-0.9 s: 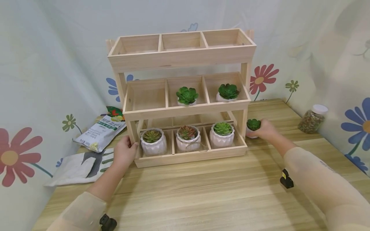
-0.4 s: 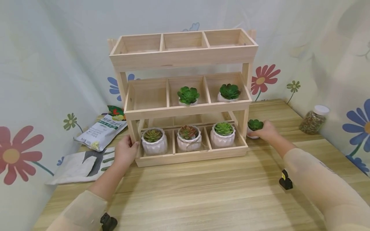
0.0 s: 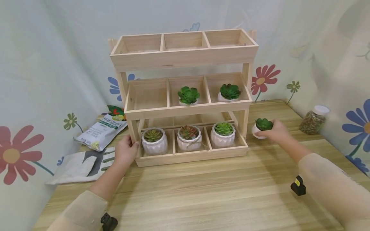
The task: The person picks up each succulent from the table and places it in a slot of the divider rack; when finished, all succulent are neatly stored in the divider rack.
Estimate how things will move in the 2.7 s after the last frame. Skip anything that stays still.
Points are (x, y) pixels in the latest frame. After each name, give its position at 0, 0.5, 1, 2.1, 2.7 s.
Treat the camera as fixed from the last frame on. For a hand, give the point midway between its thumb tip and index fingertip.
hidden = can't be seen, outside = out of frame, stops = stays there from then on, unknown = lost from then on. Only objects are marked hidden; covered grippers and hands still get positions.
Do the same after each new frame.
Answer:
green succulent in white pot: (262, 129) (266, 134) (234, 133) (150, 91) (144, 97)
right hand: (256, 129) (258, 134) (229, 135) (149, 94) (144, 97)

